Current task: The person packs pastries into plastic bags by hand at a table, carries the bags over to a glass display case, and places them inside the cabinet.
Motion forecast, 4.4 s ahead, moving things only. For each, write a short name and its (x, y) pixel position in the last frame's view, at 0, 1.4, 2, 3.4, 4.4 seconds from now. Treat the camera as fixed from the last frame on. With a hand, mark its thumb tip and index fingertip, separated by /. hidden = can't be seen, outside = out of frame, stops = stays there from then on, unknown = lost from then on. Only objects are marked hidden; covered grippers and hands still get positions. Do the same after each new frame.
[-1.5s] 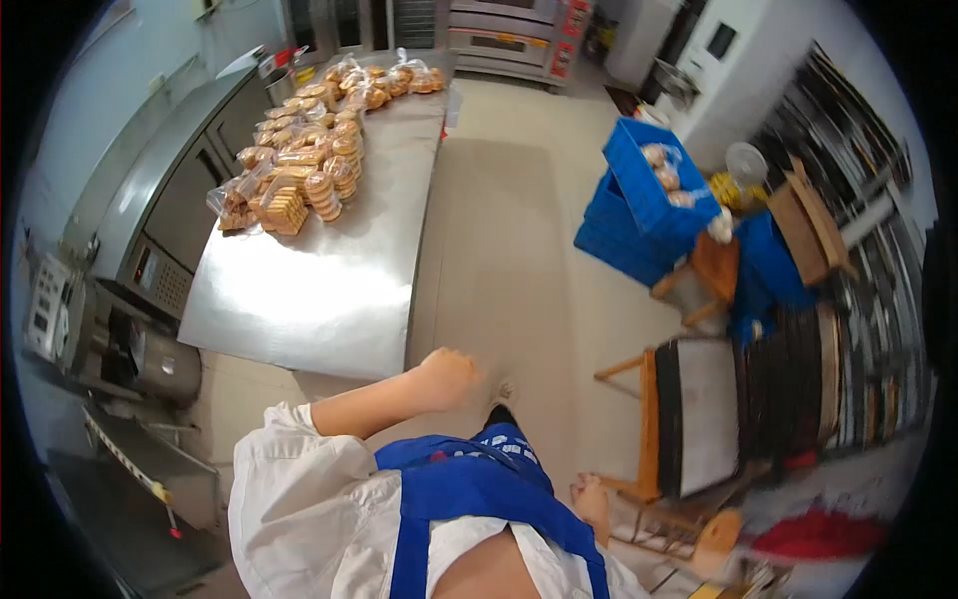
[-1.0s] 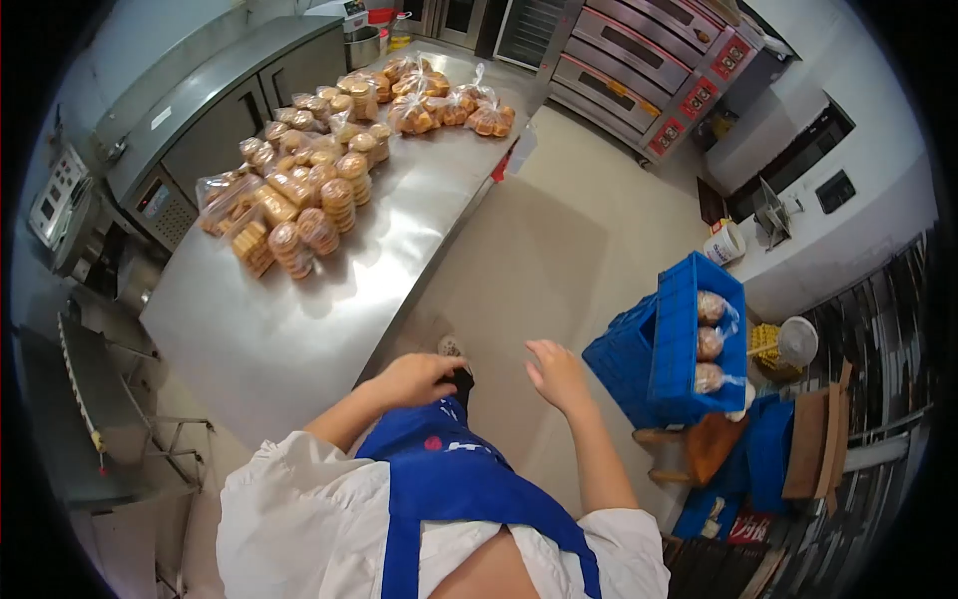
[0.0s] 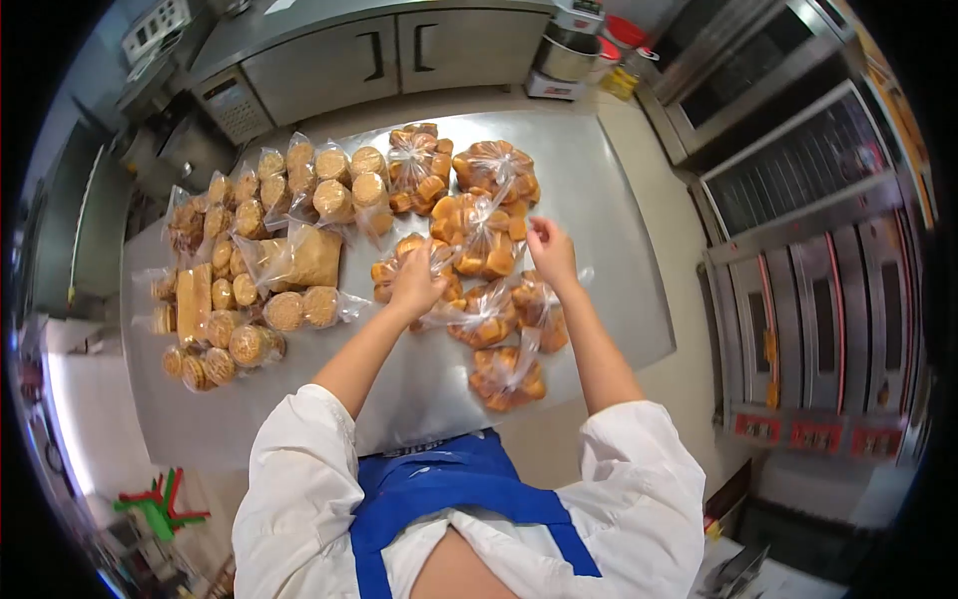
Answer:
thin clear plastic bag with handles: (418, 165) (437, 146) (467, 134) (171, 528) hidden
bunch of small golden pastries: (418, 168) (438, 148) (470, 135) (172, 530) hidden
left hand: (439, 268)/(428, 233) (397, 148)/(390, 149) (412, 120)/(420, 132) (255, 575)/(261, 577) (175, 592)/(176, 593)
right hand: (530, 227)/(534, 216) (535, 159)/(530, 160) (483, 174)/(487, 143) (174, 447)/(173, 443) (120, 500)/(120, 494)

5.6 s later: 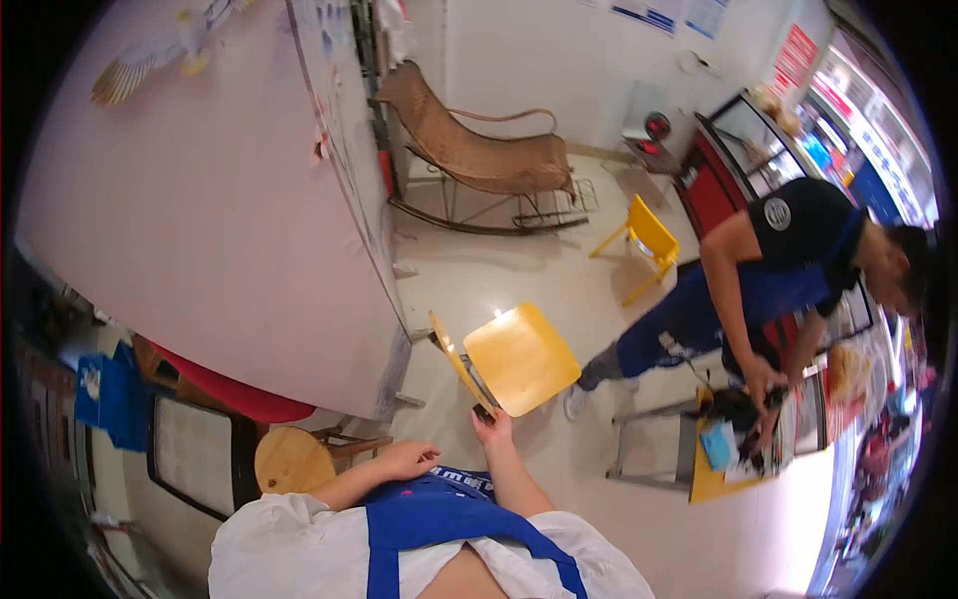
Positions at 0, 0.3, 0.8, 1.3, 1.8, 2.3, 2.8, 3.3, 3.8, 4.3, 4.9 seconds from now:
clear plastic bag: hidden hidden hidden outside outside (379, 147) (389, 400) (284, 591) outside outside hidden
yellow chair with gray metal legs: (509, 359) (537, 297) (638, 222) stops
left hand: (435, 461)/(436, 450) (444, 431)/(441, 419) (386, 348)/(381, 348) (362, 316)/(362, 326) (444, 319)/(444, 331) (406, 251)/(390, 260) (417, 431)/(415, 428) outside outside unknown
right hand: (496, 403)/(489, 395) (524, 321)/(515, 314) (499, 224)/(486, 225) outside outside (393, 162)/(390, 167) (362, 442)/(365, 455) (281, 596)/outside outside (157, 595)/(159, 596) unknown

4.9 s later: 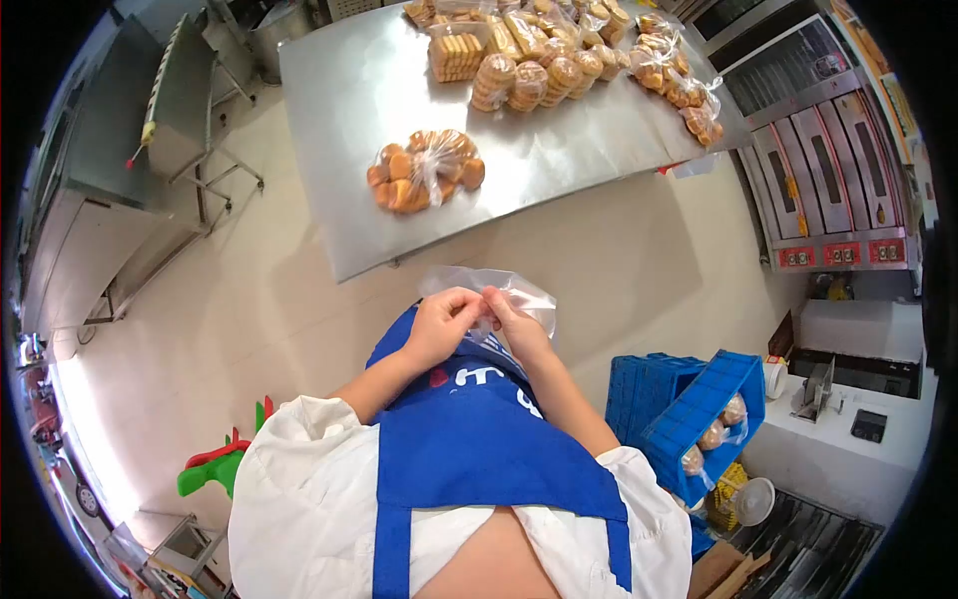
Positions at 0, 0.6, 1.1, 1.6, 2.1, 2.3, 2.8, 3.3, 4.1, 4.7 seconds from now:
thin clear plastic bag with handles: (427, 169) (427, 169) (427, 169) (427, 169) (424, 164) (409, 170) (431, 162) (420, 168) (417, 147) (534, 132)
clear plastic bag: (494, 297) (574, 112) (576, 127) (548, 145) (549, 137) stops
bunch of small golden pastries: (424, 171) (424, 171) (424, 171) (424, 171) (420, 167) (406, 172) (429, 167) (422, 180) (428, 162) (529, 170)
left hand: (477, 295)/(485, 296) (532, 100)/(540, 88) (526, 139)/(499, 129) (522, 151)/(518, 145) (438, 168)/(430, 160) (394, 201)/(386, 191) (416, 164)/(414, 154) (382, 172)/(381, 164) (418, 166)/(393, 126) (488, 83)/(508, 98)
right hand: (492, 291)/(484, 297) (631, 112)/(631, 108) (608, 99)/(609, 91) (563, 142)/(559, 136) (486, 136)/(481, 136) (428, 158)/(427, 158) (449, 126)/(450, 126) (455, 143)/(456, 137) (461, 111)/(454, 129) (576, 85)/(544, 86)

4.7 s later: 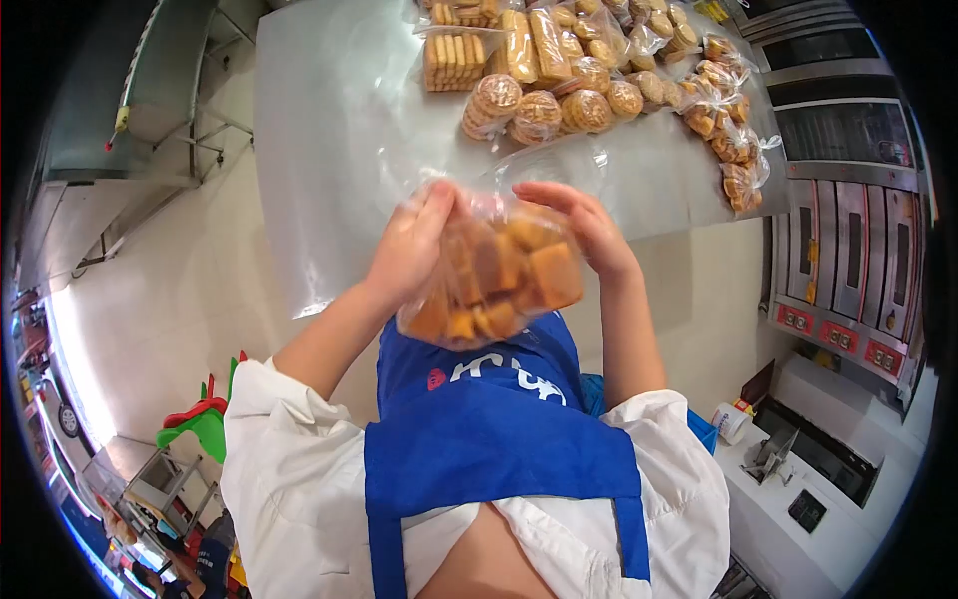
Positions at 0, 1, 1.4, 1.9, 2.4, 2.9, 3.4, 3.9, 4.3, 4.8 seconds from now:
thin clear plastic bag with handles: (491, 270) (556, 201) (548, 201) (548, 202) (549, 204) (549, 204) (549, 204) (522, 215) (532, 211) (543, 209)
clear plastic bag: (576, 165) (576, 165) (554, 165) (565, 204) (566, 219) (601, 201) (575, 201) (547, 216) (557, 222) (593, 233)
bunch of small golden pastries: (491, 276) (544, 211) (537, 210) (539, 213) (540, 217) (562, 213) (548, 214) (524, 223) (535, 215) (549, 207)
left hand: (445, 184)/(471, 204) (496, 191)/(521, 193) (501, 228)/(488, 227) (472, 231)/(469, 224) (476, 250)/(471, 251) (491, 242)/(486, 241) (477, 257)/(473, 255) (486, 255)/(474, 258) (486, 245)/(472, 253) (523, 246)/(512, 202)
right hand: (574, 201)/(536, 173) (593, 180)/(582, 180) (587, 181)/(580, 183) (598, 192)/(596, 177) (616, 219)/(609, 215) (642, 194)/(635, 188) (626, 200)/(622, 198) (565, 195)/(562, 192) (586, 198)/(585, 195) (590, 211)/(592, 201)

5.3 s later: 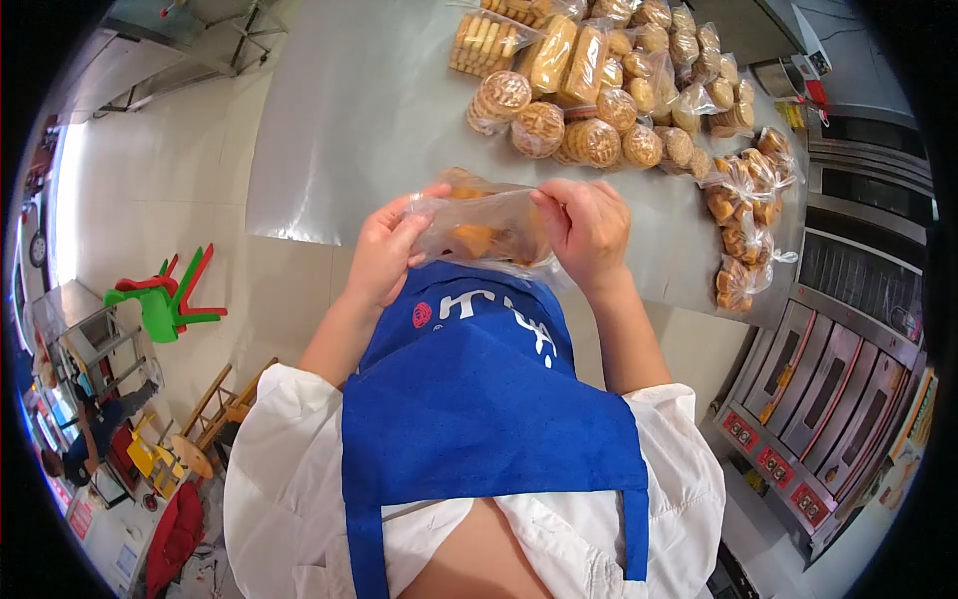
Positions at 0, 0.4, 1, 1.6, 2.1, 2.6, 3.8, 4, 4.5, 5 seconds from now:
thin clear plastic bag with handles: (479, 225) (430, 232) (443, 180) (424, 176) (407, 121) (363, 71) (347, 100) stops
clear plastic bag: (509, 267) (509, 267) (509, 267) (463, 246) (453, 226) (464, 224) (449, 222) (467, 223) stops
bunch of small golden pastries: (482, 228) (469, 224) (453, 219) (453, 219) (458, 217) (466, 212) (445, 201) (453, 196) (463, 203) (463, 215)
left hand: (429, 222)/(443, 189) (453, 234)/(445, 197) (419, 185)/(418, 169) (420, 200)/(423, 191) (398, 215)/(401, 191) (404, 231)/(414, 215) (483, 233)/(485, 221) (484, 209)/(485, 209) (463, 219)/(461, 221) (423, 232)/(412, 240)
right hand: (537, 191)/(549, 191) (395, 186)/(399, 171) (473, 187)/(485, 182) (455, 176)/(461, 161) (387, 79)/(388, 79) (452, 79)/(484, 39) (490, 236)/(483, 219) (501, 214)/(500, 202) (479, 197)/(470, 196) (511, 188)/(526, 201)

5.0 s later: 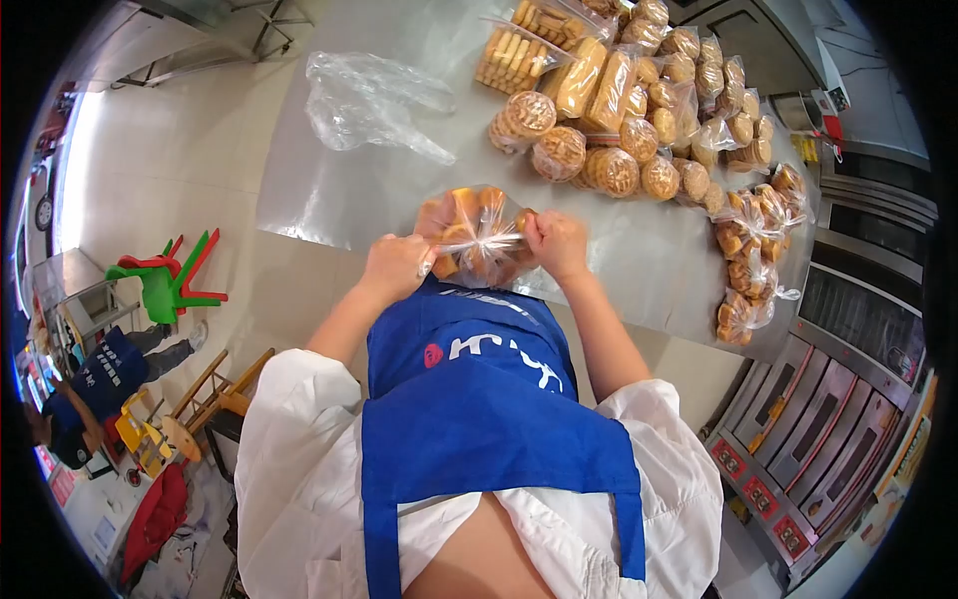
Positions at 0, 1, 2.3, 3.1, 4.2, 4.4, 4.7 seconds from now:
clear plastic bag: (479, 240) (461, 237) (466, 225) (468, 223) (492, 238) (482, 239) (471, 228)
bunch of small golden pastries: (477, 235) (461, 229) (466, 222) (466, 220) (491, 217) (484, 230) (471, 219)
left hand: (436, 248)/(424, 254) (438, 242)/(424, 247) (462, 225)/(462, 196) (459, 209)/(477, 223) (473, 229)/(474, 228) (475, 220)/(477, 217) (470, 213)/(472, 209)
right hand: (528, 211)/(542, 226) (488, 230)/(499, 227) (496, 216)/(500, 214) (506, 212)/(514, 218) (483, 219)/(485, 212) (483, 209)/(476, 202) (480, 213)/(475, 208)

